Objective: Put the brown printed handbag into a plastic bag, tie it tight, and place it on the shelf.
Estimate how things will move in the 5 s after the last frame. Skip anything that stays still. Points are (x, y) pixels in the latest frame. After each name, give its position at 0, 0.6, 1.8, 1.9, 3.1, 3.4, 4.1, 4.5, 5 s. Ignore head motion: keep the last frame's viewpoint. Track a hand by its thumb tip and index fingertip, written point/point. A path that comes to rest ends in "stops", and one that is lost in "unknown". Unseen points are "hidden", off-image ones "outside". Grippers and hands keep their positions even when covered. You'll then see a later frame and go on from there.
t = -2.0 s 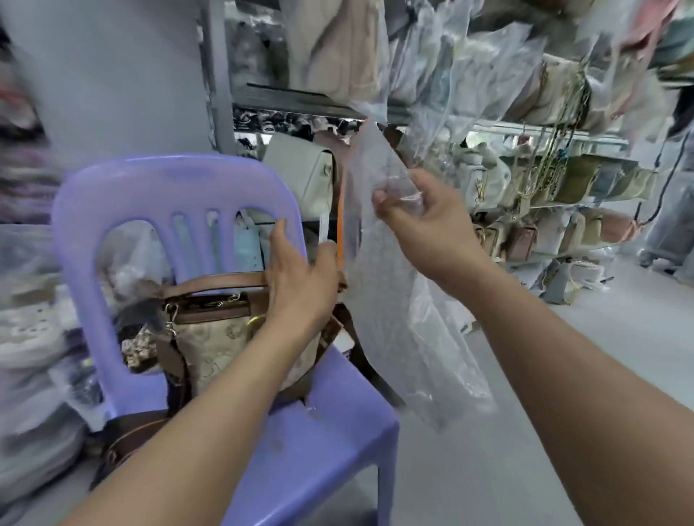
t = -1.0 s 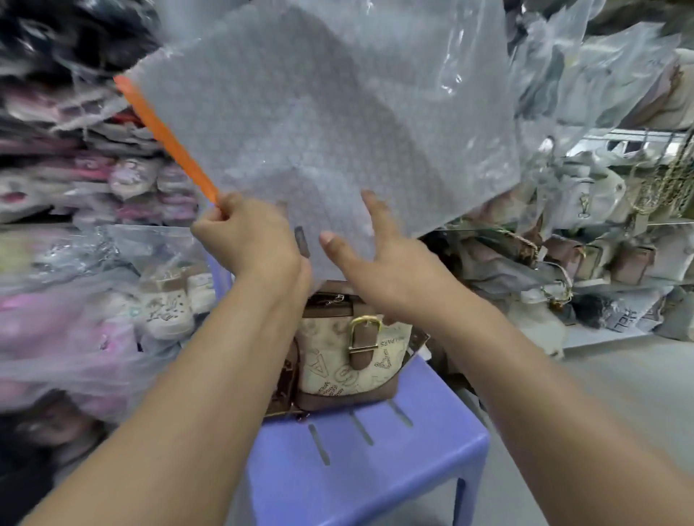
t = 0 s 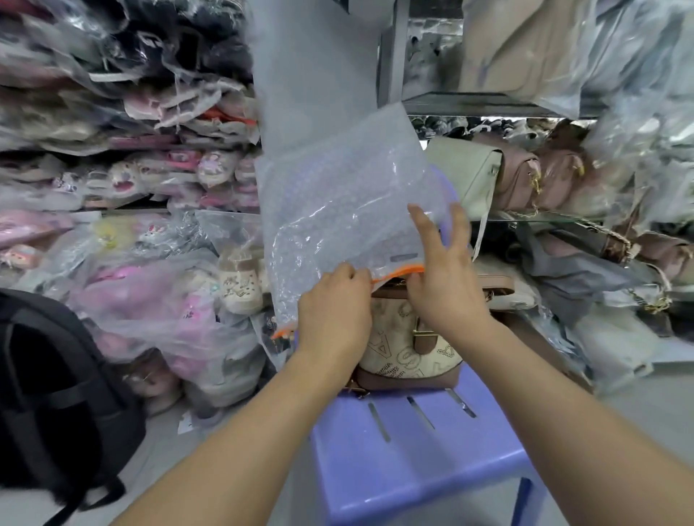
brown and cream printed handbag: (399, 342) (410, 345) (441, 351) (441, 352) (412, 364) (408, 364) (419, 353) (417, 347) (422, 343)
clear plastic bag with orange zip: (347, 217) (312, 394) (280, 355) (274, 350) (286, 258) (299, 231) (342, 222) (350, 224) (361, 219)
left hand: (358, 291)/(362, 286) (310, 283)/(309, 291) (334, 337)/(335, 330) (334, 309)/(328, 309) (398, 254)/(419, 236) (402, 266)/(419, 253) (371, 290)/(393, 280) (346, 343)/(339, 320) (368, 283)/(356, 287)
right hand: (423, 273)/(413, 205) (384, 339)/(404, 304) (439, 287)/(451, 303) (437, 287)/(452, 303) (397, 296)/(401, 263) (404, 300)/(419, 251) (429, 292)/(441, 277) (435, 294)/(451, 279) (440, 294)/(458, 272)

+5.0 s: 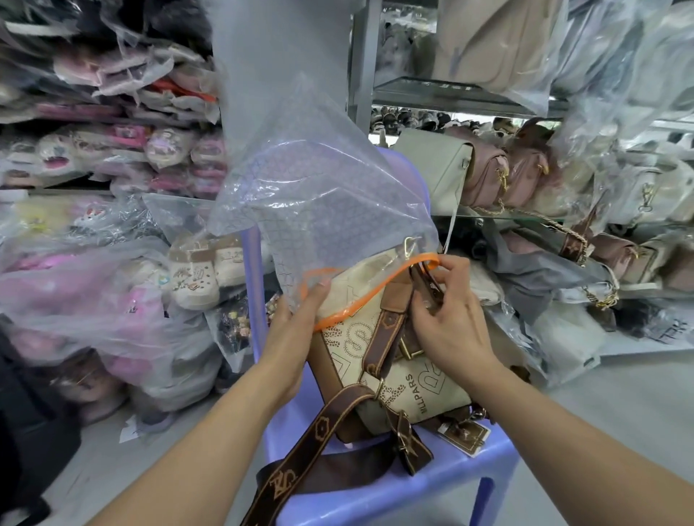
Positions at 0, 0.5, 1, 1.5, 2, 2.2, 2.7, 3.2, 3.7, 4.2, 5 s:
brown and cream printed handbag: (388, 342) (362, 332) (355, 330) (354, 331) (351, 330) (351, 329) (355, 330) stops
clear plastic bag with orange zip: (325, 206) (330, 187) (323, 179) (335, 194) (343, 200) (344, 200) (333, 192) (339, 191) (355, 197) (340, 192) (336, 195)
left hand: (332, 277)/(320, 281) (311, 271)/(305, 285) (312, 270)/(305, 269) (274, 259)/(303, 272) (280, 267)/(280, 291) (256, 269)/(271, 269) (270, 334)/(279, 314) (287, 298)/(297, 289) (275, 297)/(286, 277) (283, 278)/(285, 269) (288, 308)/(293, 303)
right hand: (408, 290)/(427, 266) (402, 309)/(418, 294) (414, 256)/(437, 239) (390, 291)/(418, 267) (374, 316)/(425, 280) (369, 319)/(423, 281) (372, 342)/(404, 270) (377, 347)/(405, 277) (385, 356)/(412, 283) (384, 354)/(411, 279) (377, 298)/(404, 270)

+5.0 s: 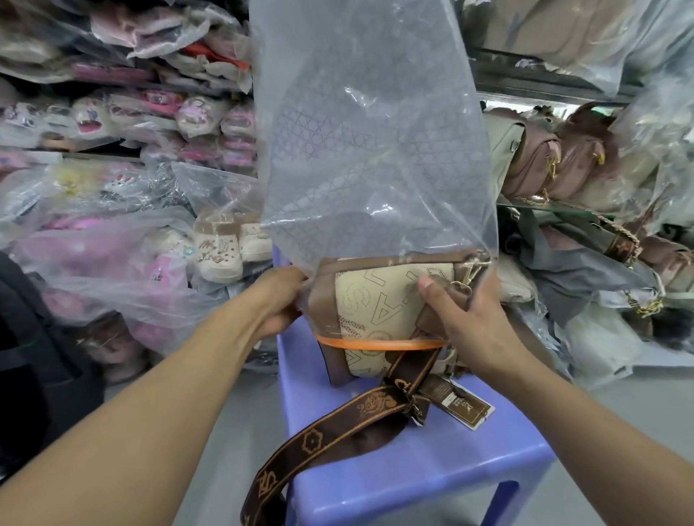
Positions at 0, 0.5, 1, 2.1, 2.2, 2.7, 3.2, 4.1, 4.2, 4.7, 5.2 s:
clear plastic bag with orange zip: (377, 168) (391, 175) (387, 192) (359, 204) (352, 202) (337, 201) (348, 207) (369, 212) (375, 217) (387, 246) (383, 258)
left hand: (314, 287)/(321, 281) (292, 248)/(336, 263) (282, 257)/(313, 254) (363, 309)/(339, 294) (370, 316)/(357, 306) (348, 307)/(346, 304) (353, 307)/(349, 305) (329, 295)/(353, 305) (288, 293)/(338, 297) (317, 315)/(340, 316) (372, 338)/(342, 319)
right hand: (416, 281)/(446, 253) (424, 318)/(456, 289) (408, 310)/(453, 264) (422, 352)/(448, 294) (416, 375)/(433, 309) (459, 305)/(446, 297) (466, 321)/(459, 304) (470, 361)/(472, 346) (469, 359)/(469, 348) (460, 331)/(452, 356) (430, 369)/(453, 313)

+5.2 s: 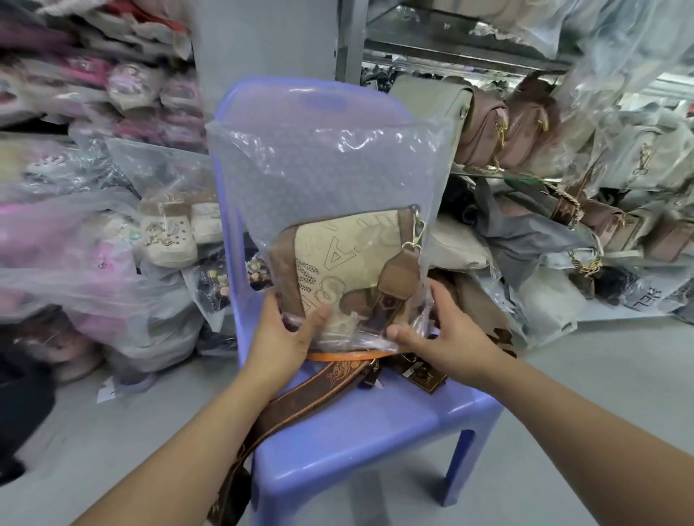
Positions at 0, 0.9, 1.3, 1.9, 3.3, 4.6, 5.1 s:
clear plastic bag with orange zip: (336, 228) (338, 249) (342, 268) (342, 266) (356, 248) (351, 258) (344, 251)
left hand: (329, 307)/(299, 292) (282, 279)/(275, 258) (274, 292)/(291, 298) (278, 280)/(291, 287) (292, 137)/(287, 114) (358, 200)/(359, 207) (343, 156)/(361, 143)
right hand: (386, 332)/(408, 278) (377, 290)/(402, 250) (370, 320)/(398, 312) (376, 304)/(406, 290) (483, 198)/(466, 209) (468, 165)/(460, 142) (498, 166)/(465, 148)

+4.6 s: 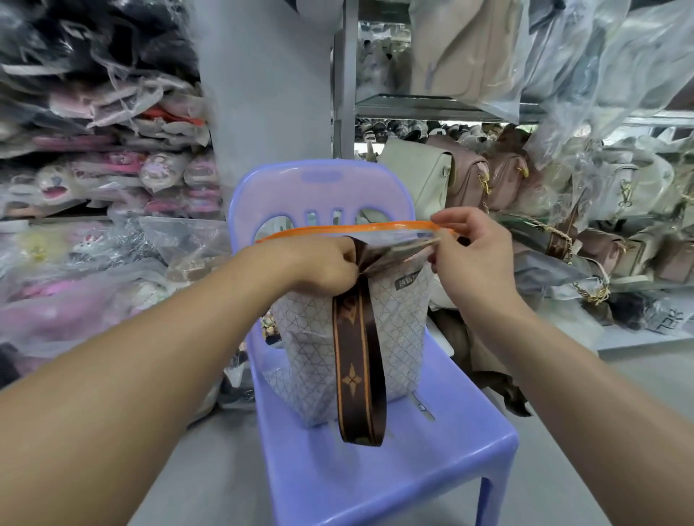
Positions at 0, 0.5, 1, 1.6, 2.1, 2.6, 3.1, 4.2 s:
brown and cream printed handbag: (352, 342) (350, 342) (339, 346) (341, 343) (340, 350) (346, 350) (350, 353) (350, 345)
clear plastic bag with orange zip: (349, 320) (343, 315) (333, 324) (336, 327) (334, 337) (340, 334) (344, 331) (345, 320)
left hand: (351, 270)/(354, 272) (335, 238)/(349, 226) (320, 246)/(324, 230) (347, 233)/(334, 217) (342, 246)/(345, 221) (340, 231)/(315, 257) (336, 219)/(296, 248) (361, 205)/(351, 186)
right hand: (443, 233)/(432, 218) (469, 231)/(440, 217) (351, 248)/(379, 209) (393, 159)/(377, 193) (334, 210)/(345, 235) (399, 189)/(397, 182) (397, 215)/(406, 240) (428, 216)/(443, 196)

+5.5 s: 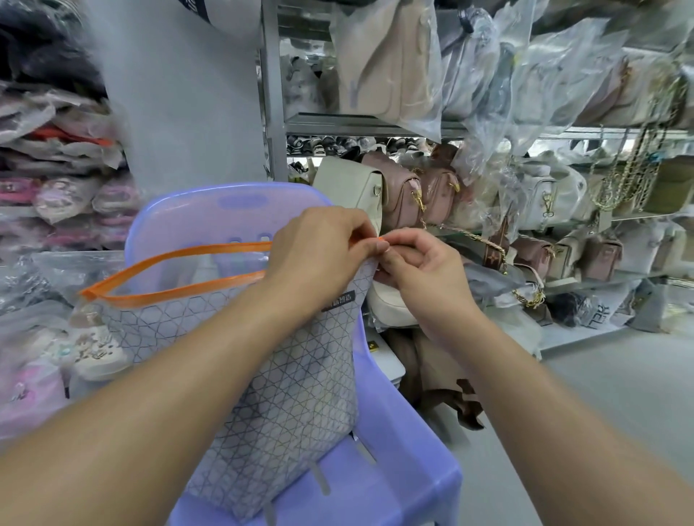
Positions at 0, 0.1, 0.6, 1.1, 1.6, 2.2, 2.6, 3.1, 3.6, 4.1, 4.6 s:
brown and cream printed handbag: (282, 418) (282, 420) (281, 379) (256, 390) (268, 405) (258, 423) (301, 378) (330, 370) (359, 376) (361, 380) (355, 356)
clear plastic bag with orange zip: (276, 390) (277, 392) (281, 350) (249, 365) (264, 379) (264, 408) (329, 394) (354, 385) (378, 399) (380, 406) (374, 376)
left hand: (385, 237)/(372, 236) (381, 236)/(369, 239) (246, 236)/(239, 242) (113, 268)/(100, 275) (242, 347)/(207, 293) (262, 330)/(278, 342) (236, 341)/(220, 314) (267, 353)/(270, 335) (289, 362)/(272, 362) (285, 386)/(252, 411) (259, 372)/(272, 379)
right hand: (385, 253)/(381, 246) (382, 254)/(378, 248) (400, 251)/(402, 243) (376, 251)/(379, 243) (300, 274)/(353, 271) (329, 323)/(321, 299) (348, 331)/(337, 298) (325, 315)/(381, 285) (384, 374)/(416, 342) (384, 355)/(400, 356) (398, 333)/(405, 330)

